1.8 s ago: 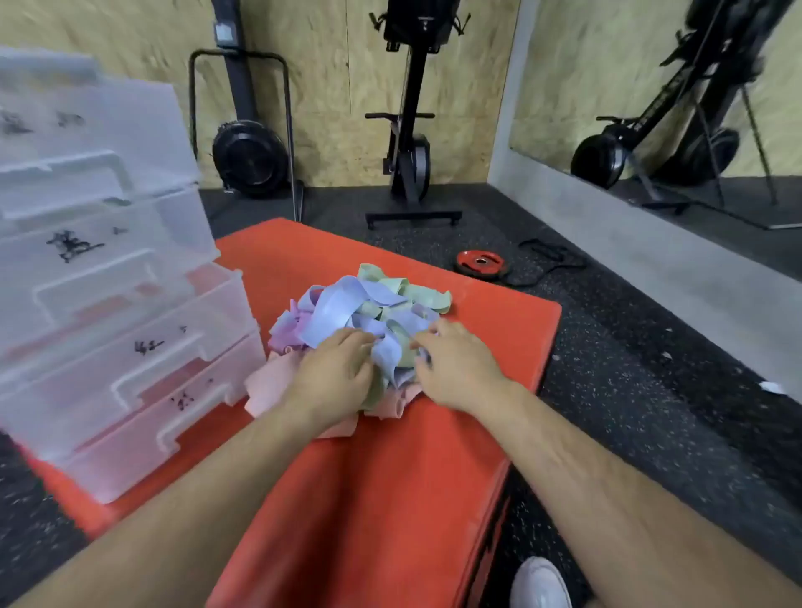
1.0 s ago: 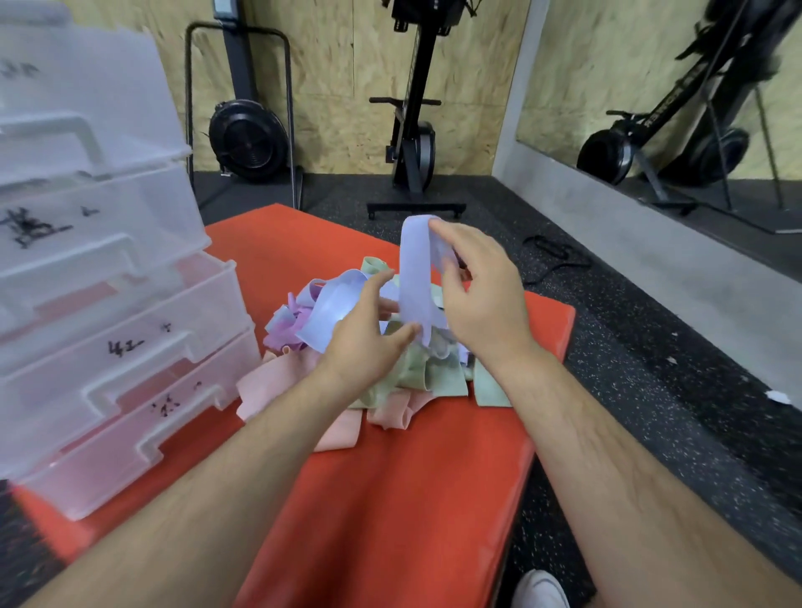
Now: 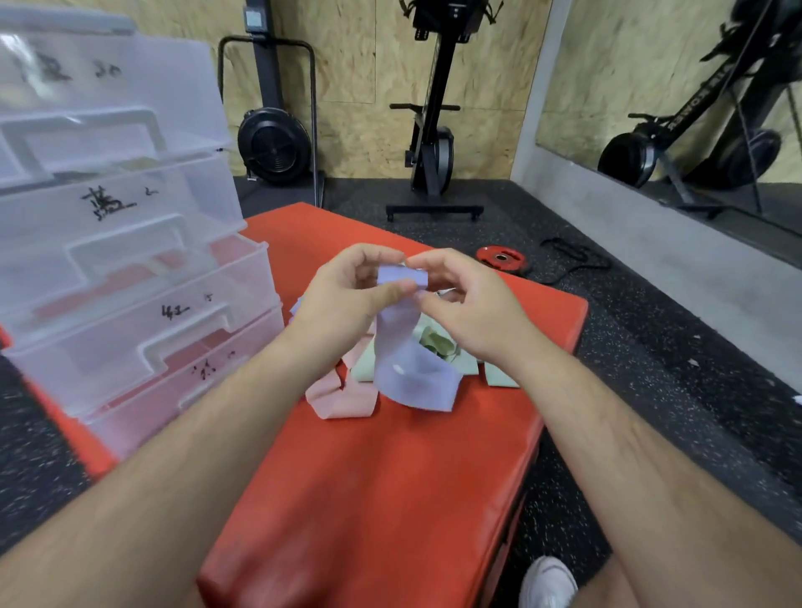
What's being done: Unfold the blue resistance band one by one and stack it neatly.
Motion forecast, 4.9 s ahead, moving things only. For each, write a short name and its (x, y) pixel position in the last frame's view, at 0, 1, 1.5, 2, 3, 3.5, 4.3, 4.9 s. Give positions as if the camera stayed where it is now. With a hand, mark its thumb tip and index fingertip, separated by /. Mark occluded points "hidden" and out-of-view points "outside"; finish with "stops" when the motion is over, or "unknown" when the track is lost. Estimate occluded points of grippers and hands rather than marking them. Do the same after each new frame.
blue resistance band: (403, 338) (339, 382) (357, 436) (354, 471) (362, 467) stops
blue resistance band: (358, 287) (358, 287) (358, 287) (358, 287) (358, 287) (363, 282) (338, 328) (358, 373)
left hand: (411, 283)/(401, 263) (279, 331)/(278, 345) (224, 419)/(218, 424) (238, 472)/(228, 457) (329, 331)/(337, 316) (332, 301)/(335, 302) (309, 285)/(298, 296) (230, 343)/(214, 357)
right hand: (416, 296)/(405, 267) (344, 401)/(380, 394) (459, 432)/(459, 423) (458, 452)/(464, 448) (371, 325)/(364, 330) (377, 317)/(369, 291) (320, 324)/(332, 321) (441, 396)/(449, 385)

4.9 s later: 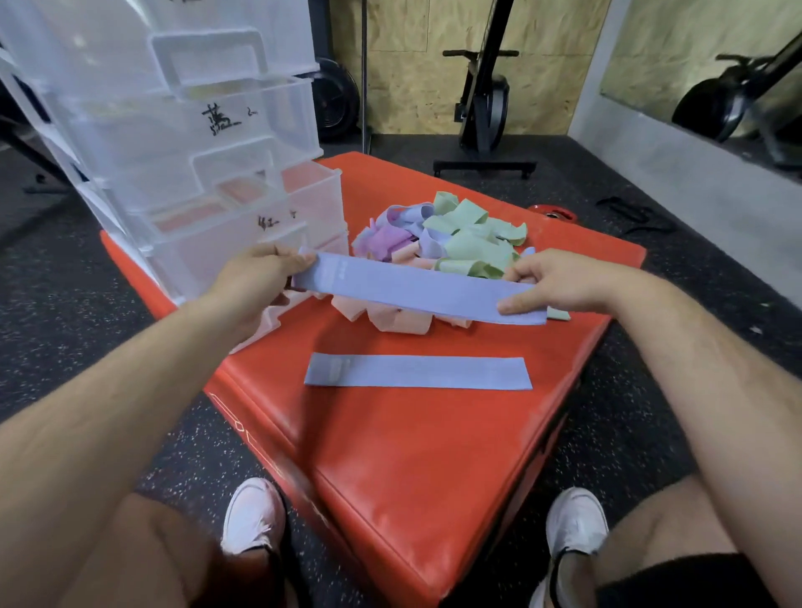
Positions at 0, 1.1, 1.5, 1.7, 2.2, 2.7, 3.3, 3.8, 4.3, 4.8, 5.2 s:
blue resistance band: (420, 288) (423, 369) (431, 373) stops
blue resistance band: (529, 262) (529, 262) (529, 262) (527, 259) (524, 239) (519, 201) (467, 202) (421, 276) (403, 298) (401, 277) (417, 317)
green resistance band: (469, 257) (469, 257) (469, 257) (508, 263) (495, 255) (488, 242) (445, 284) stops
left hand: (312, 252)/(300, 262) (335, 347)/(332, 345) (482, 290)/(483, 280) (500, 283)/(505, 268) (481, 276)/(489, 254) (480, 267)/(488, 252) (469, 207)/(459, 153) (397, 249)/(405, 227) (382, 217)/(382, 222) (344, 214)/(341, 225) (316, 271)/(309, 280)
right hand: (496, 310)/(503, 303) (513, 353)/(513, 354) (532, 290)/(524, 281) (517, 272)/(512, 271) (535, 245)/(536, 253) (551, 193)/(531, 184) (501, 184)/(492, 165) (420, 262)/(417, 226) (402, 244)/(398, 240) (427, 304)/(425, 293) (502, 345)/(506, 343)

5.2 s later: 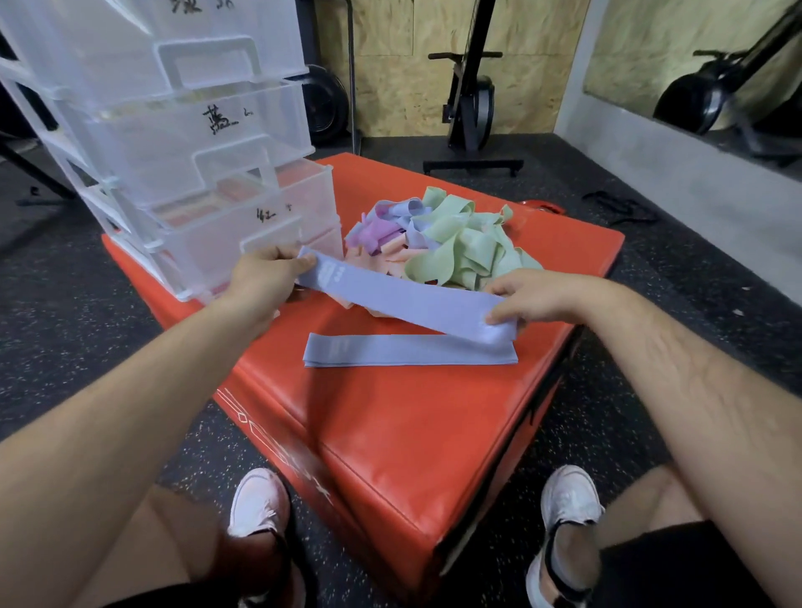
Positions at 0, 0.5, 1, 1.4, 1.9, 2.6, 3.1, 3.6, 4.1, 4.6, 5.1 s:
blue resistance band: (407, 298) (413, 345) stops
blue resistance band: (417, 228) (417, 228) (417, 228) (417, 228) (414, 221) (434, 162) (443, 205) (456, 219) (445, 184) (436, 150) (435, 165)
pink resistance band: hidden hidden hidden hidden hidden (410, 231) (410, 231) (410, 231) (410, 231) (410, 231) (428, 222)
left hand: (312, 258)/(306, 266) (327, 333)/(314, 339) (322, 339)/(308, 338) (340, 298)/(336, 299) (402, 239)/(403, 239) (406, 163)/(396, 141) (424, 161)/(423, 168) (430, 190)/(424, 166) (421, 148)/(423, 151) (407, 145)/(412, 144) (418, 145)/(408, 134)
right hand: (487, 321)/(491, 320) (489, 328)/(496, 333) (498, 347)/(500, 345) (467, 286)/(468, 294) (423, 237)/(413, 238) (453, 124)/(438, 99) (447, 172)/(451, 169) (465, 171)/(455, 164) (441, 223)/(441, 208) (466, 162)/(451, 157) (466, 155)/(453, 158)

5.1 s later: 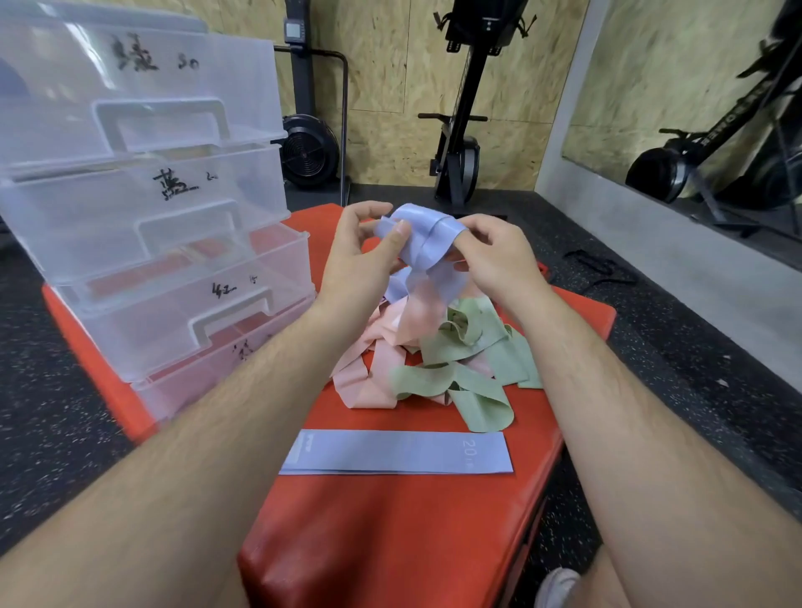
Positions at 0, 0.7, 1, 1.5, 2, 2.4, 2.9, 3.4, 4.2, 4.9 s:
blue resistance band: (424, 244) (456, 238) (499, 240) (504, 238) (455, 266) (399, 315) (377, 334) (377, 373) (382, 453) (389, 450)
pink resistance band: (414, 313) (419, 310) (413, 276) (392, 305) (375, 334) (359, 363) stops
left hand: (405, 226)/(394, 212) (430, 281)/(430, 280) (410, 273)/(407, 269) (376, 285)/(370, 262) (464, 225)/(450, 257) (408, 304)/(395, 277) (339, 289)/(327, 293) (270, 324)/(268, 330) (288, 437)/(265, 421) (363, 347)/(365, 336)
right hand: (457, 236)/(443, 237) (477, 236)/(472, 234) (507, 264)/(503, 257) (501, 248)/(495, 247) (470, 279)/(463, 256) (446, 297)/(431, 266) (373, 307)/(370, 308) (423, 400)/(440, 386) (492, 447)/(483, 445) (410, 338)/(417, 350)

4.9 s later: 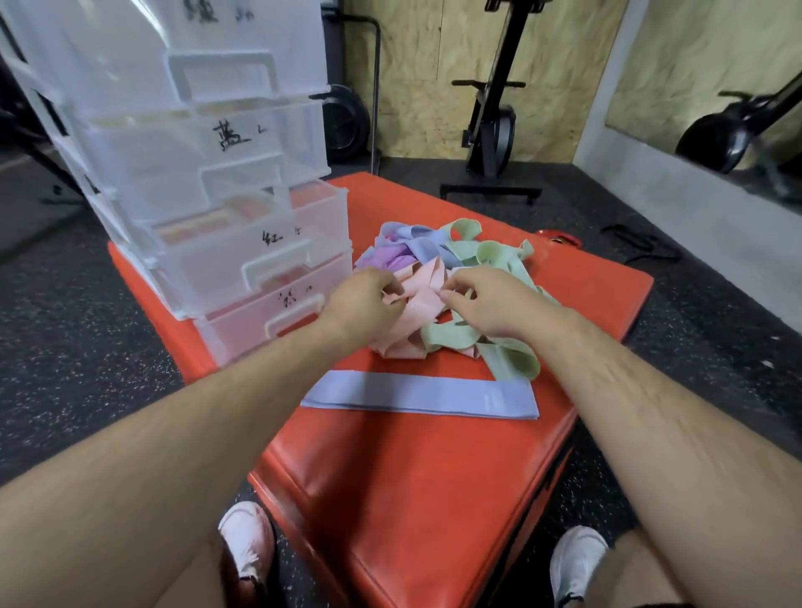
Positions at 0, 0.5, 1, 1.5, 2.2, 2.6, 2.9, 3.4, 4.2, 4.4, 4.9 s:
blue resistance band: (416, 241) (431, 237) (448, 218) (446, 205) (427, 265) (421, 281) (423, 286) (458, 259) (446, 285) (452, 286) (429, 274)
left hand: (397, 298)/(399, 290) (419, 251)/(424, 223) (419, 216)/(432, 220) (452, 166)/(471, 166) (414, 191)/(413, 207) (416, 208)/(397, 210) (403, 216)/(388, 222) (426, 189)/(430, 197) (425, 209)/(422, 209) (447, 230)/(422, 200) (420, 184)/(429, 183)
right hand: (443, 290)/(449, 303) (454, 264)/(445, 267) (465, 249)/(449, 248) (468, 196)/(481, 178) (473, 182)/(474, 177) (495, 238)/(487, 203) (496, 225)/(485, 204) (471, 205)/(468, 165) (460, 218)/(428, 214) (448, 205)/(435, 205) (472, 183)/(447, 190)

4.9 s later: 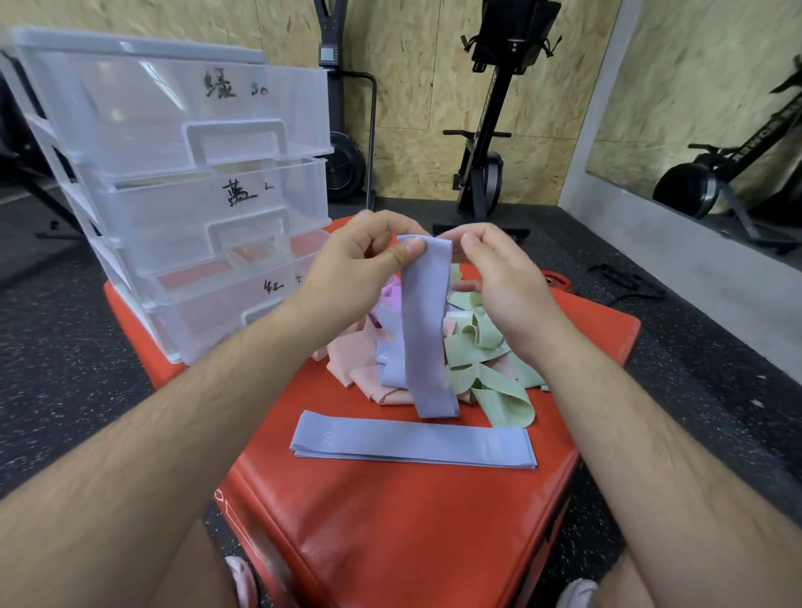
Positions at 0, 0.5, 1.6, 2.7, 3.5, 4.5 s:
blue resistance band: (427, 326) (402, 337) (422, 431) (415, 443) stops
blue resistance band: (391, 351) (391, 351) (391, 351) (400, 344) (410, 312) (401, 342)
left hand: (419, 242)/(427, 242) (396, 265)/(402, 240) (316, 412)/(311, 410) (412, 397)/(394, 367) (399, 267)/(389, 263) (411, 285)/(410, 284)
right hand: (467, 240)/(443, 246) (402, 293)/(402, 293) (518, 426)/(516, 403) (421, 373)/(414, 368) (417, 299)/(425, 290) (428, 305)/(427, 302)

